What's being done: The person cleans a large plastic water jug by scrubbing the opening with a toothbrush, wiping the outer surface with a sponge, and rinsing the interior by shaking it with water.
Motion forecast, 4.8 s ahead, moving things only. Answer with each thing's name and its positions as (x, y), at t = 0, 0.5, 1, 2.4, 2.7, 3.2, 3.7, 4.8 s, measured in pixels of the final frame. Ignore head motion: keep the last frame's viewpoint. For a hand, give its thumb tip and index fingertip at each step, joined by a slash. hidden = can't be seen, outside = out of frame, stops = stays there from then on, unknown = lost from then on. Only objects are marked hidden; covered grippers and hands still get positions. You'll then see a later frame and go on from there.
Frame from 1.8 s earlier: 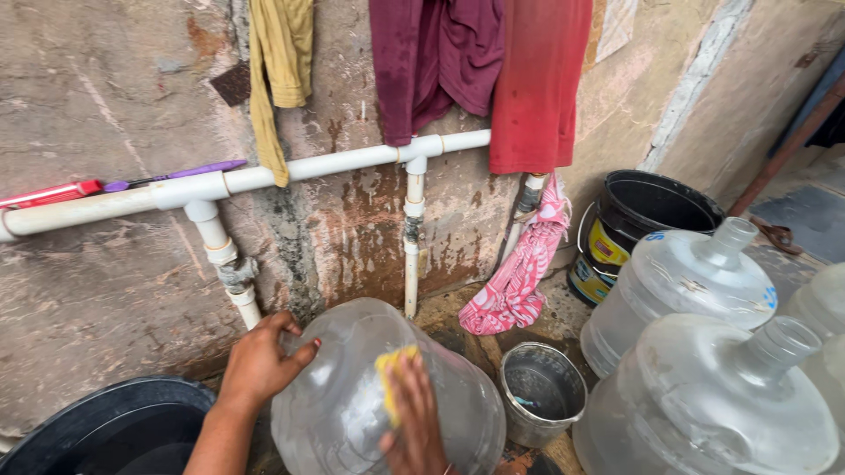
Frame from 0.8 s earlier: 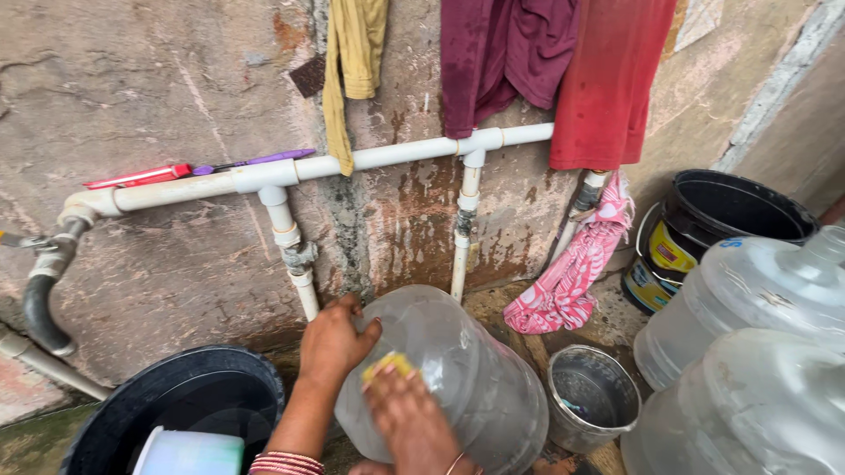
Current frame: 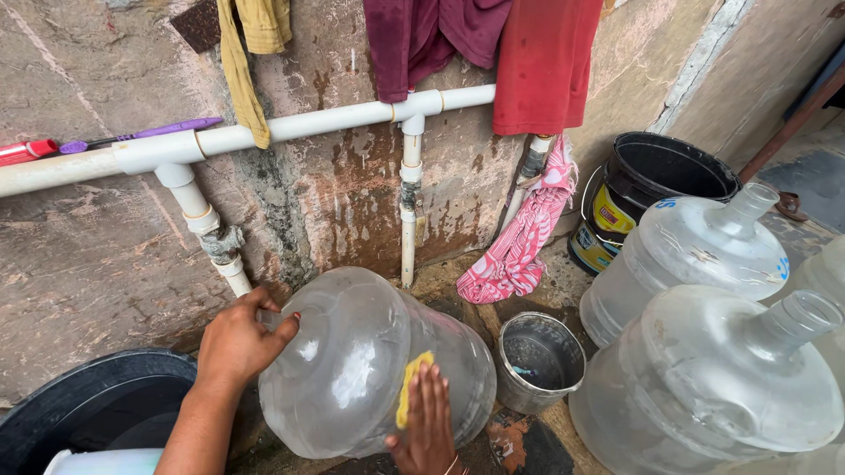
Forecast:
yellow sponge: (413, 384) (432, 368) (496, 382) hidden (463, 382) (485, 402) (470, 382) (401, 398)
left hand: (294, 322)/(273, 312) (280, 324)/(257, 319) (272, 336)/(252, 329) (278, 327)/(252, 325) (282, 326)/(254, 322) (283, 323)/(256, 320) (296, 333)/(276, 309) (330, 303)/(305, 292)
right hand: (396, 437)/(420, 381) (421, 422)/(437, 369) (509, 382)/(495, 375) (518, 403)/(482, 414) (465, 401)/(469, 381) (489, 411)/(495, 392) (474, 390)/(474, 372) (364, 462)/(391, 384)

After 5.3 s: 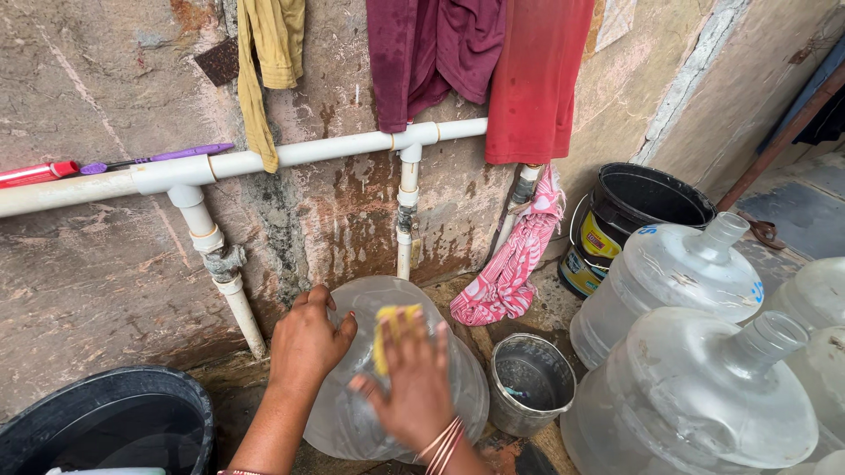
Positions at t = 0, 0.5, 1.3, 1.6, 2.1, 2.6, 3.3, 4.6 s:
large clear plastic water jug: (393, 369) (382, 367) (369, 363) (366, 363) (361, 371) (362, 377) (362, 392) (363, 391)
yellow sponge: (395, 332) (380, 364) (383, 421) (422, 374) (381, 376) (480, 420) (465, 368) (475, 391)
left hand: (348, 318)/(326, 307) (336, 319)/(312, 308) (307, 320)/(284, 309) (304, 322)/(283, 315) (276, 336)/(254, 333) (261, 356)/(241, 352) (259, 363)/(244, 356) (280, 342)/(258, 331)
right hand: (359, 379)/(395, 318) (353, 432)/(383, 355) (356, 450)/(389, 405) (409, 413)/(437, 369) (394, 435)/(389, 368) (513, 393)/(475, 396) (460, 383)/(462, 360) (479, 391)/(483, 377)

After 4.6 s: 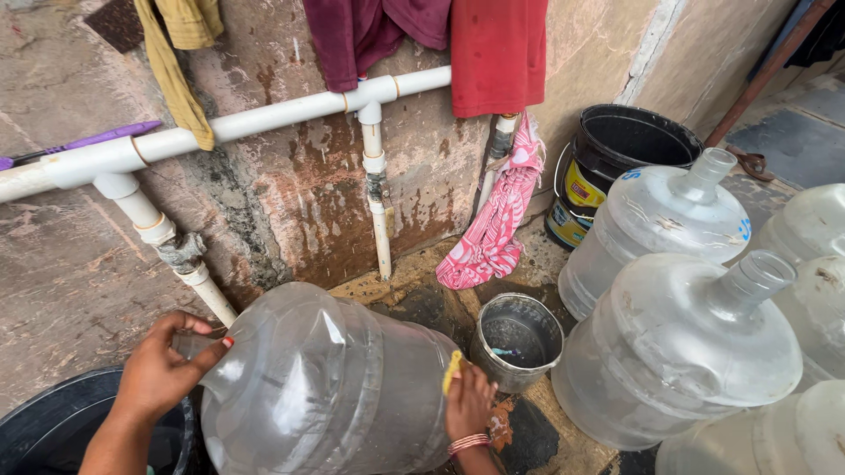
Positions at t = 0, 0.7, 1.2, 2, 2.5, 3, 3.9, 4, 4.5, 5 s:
yellow sponge: (452, 371) (352, 383) (296, 446) (409, 352) (470, 362) (411, 358) (374, 349) (342, 358) (411, 361) (482, 387)
left hand: (228, 346)/(205, 336) (236, 341)/(211, 337) (238, 331)/(209, 332) (220, 349)/(196, 346) (214, 352)/(197, 348) (234, 344)/(215, 338) stops
right hand: (454, 372)/(460, 355) (334, 423)/(361, 363) (272, 453)/(271, 445) (409, 384)/(414, 341) (470, 363)/(473, 356) (410, 392)/(416, 347) (377, 406)/(377, 348) (343, 435)/(348, 356) (397, 423)/(413, 372) (469, 392)/(487, 385)

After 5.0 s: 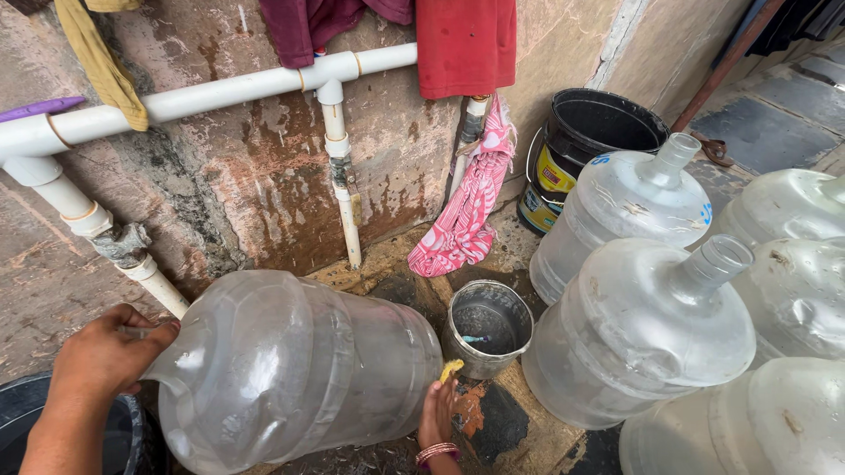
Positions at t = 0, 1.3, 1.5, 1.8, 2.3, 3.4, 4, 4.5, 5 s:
large clear plastic water jug: (297, 372) (329, 399) (281, 389) (285, 359) (297, 342) (300, 348) (302, 346) (299, 350) (292, 352)
yellow sponge: (450, 371) (460, 370) (412, 371) (400, 412) (405, 324) (408, 353) (404, 369) (407, 373) (401, 388)
left hand: (178, 328)/(146, 337) (265, 336)/(234, 326) (371, 369)/(362, 337) (373, 350)/(363, 327) (374, 345)/(368, 319) (374, 326)/(371, 311) stops
right hand: (437, 376)/(456, 368) (438, 366)/(456, 366) (391, 369)/(408, 363) (381, 385)/(400, 363) (421, 324)/(402, 318) (401, 364)/(405, 352) (400, 377)/(400, 369) (405, 373)/(401, 364) (411, 394)/(401, 385)

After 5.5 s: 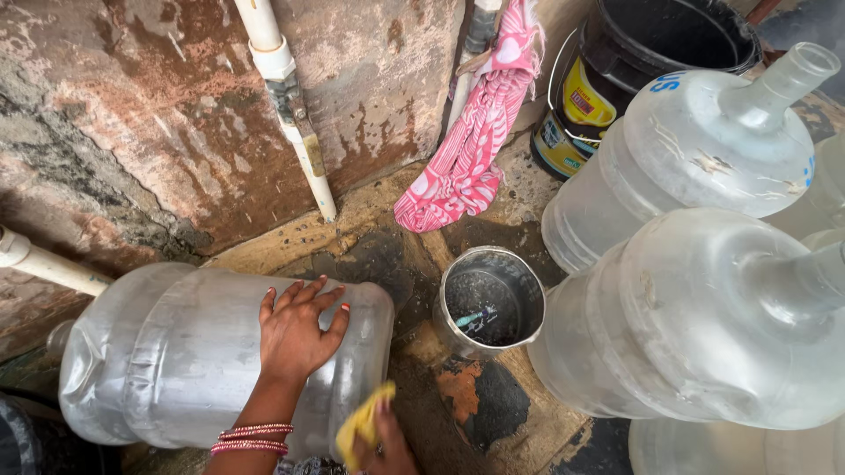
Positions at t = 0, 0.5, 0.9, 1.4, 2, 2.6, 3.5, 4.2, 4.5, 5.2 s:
large clear plastic water jug: (224, 362) (221, 356) (220, 349) (219, 362) (220, 373) (212, 405) (232, 423) (260, 446) (260, 444) (272, 426)
yellow sponge: (363, 422) (364, 287) (374, 339) (387, 380) (395, 339) (360, 352) (381, 363) (409, 339) (406, 332) (273, 396)
left hand: (343, 316)/(340, 295) (341, 314)/(340, 294) (339, 305)/(340, 291) (338, 293)/(335, 293) (333, 315)/(336, 301) (330, 323)/(332, 311) (361, 355)/(365, 333) (175, 433)/(100, 388) (185, 433)/(160, 382) (178, 399)/(191, 365)
right hand: (381, 429)/(371, 391) (384, 289)/(367, 280) (382, 351)/(381, 310) (413, 369)/(380, 358) (420, 361)/(383, 346) (339, 391)/(348, 338) (362, 403)/(379, 352) (397, 369)/(414, 322) (348, 348)/(394, 310) outside/(270, 384)

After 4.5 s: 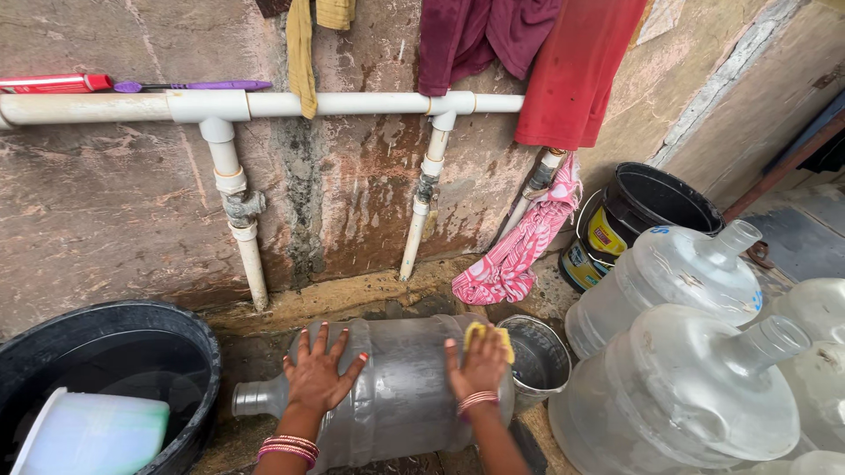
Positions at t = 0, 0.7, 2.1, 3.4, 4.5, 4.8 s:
large clear plastic water jug: (389, 391) (401, 378) (395, 387) (392, 381) (405, 396) (379, 402)
yellow sponge: (488, 342) (412, 354) (379, 366) (427, 364) (350, 358) (488, 334)
left hand: (365, 359)/(343, 332) (364, 339)/(353, 331) (317, 363)/(279, 362) (317, 356)/(284, 351) (334, 369)/(286, 381) (327, 360)/(277, 364)
right hand: (449, 344)/(480, 327) (372, 398)/(405, 350) (358, 407)/(370, 367) (405, 412)/(431, 367) (335, 384)/(346, 359) (464, 353)/(481, 333)

